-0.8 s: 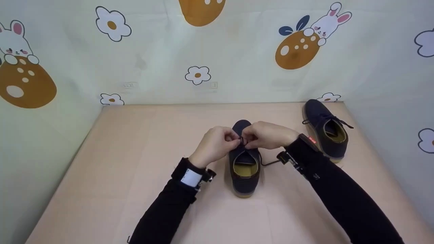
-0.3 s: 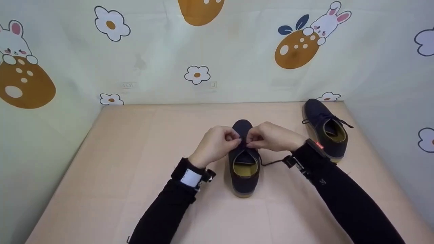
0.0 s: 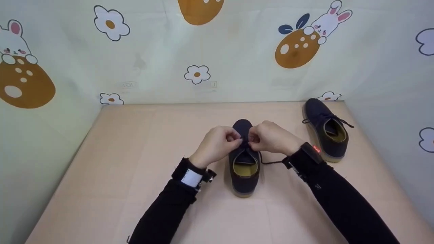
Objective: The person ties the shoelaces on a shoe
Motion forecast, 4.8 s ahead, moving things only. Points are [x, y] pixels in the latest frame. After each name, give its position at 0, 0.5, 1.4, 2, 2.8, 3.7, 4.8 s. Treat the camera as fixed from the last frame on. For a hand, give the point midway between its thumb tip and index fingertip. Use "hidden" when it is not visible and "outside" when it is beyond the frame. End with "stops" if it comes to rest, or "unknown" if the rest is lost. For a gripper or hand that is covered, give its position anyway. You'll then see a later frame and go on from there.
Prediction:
left hand: [239, 143] [243, 148] [242, 143] [240, 144] [236, 147] [227, 143] [226, 148]
right hand: [249, 146] [247, 142] [247, 140] [250, 147] [256, 142] [259, 145] [263, 145]

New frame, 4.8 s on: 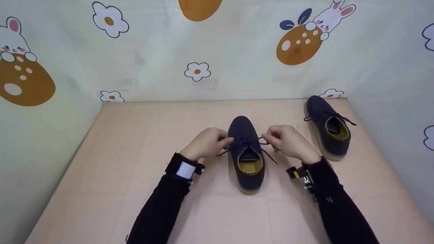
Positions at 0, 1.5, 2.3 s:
left hand: [226, 146] [223, 151] [211, 152]

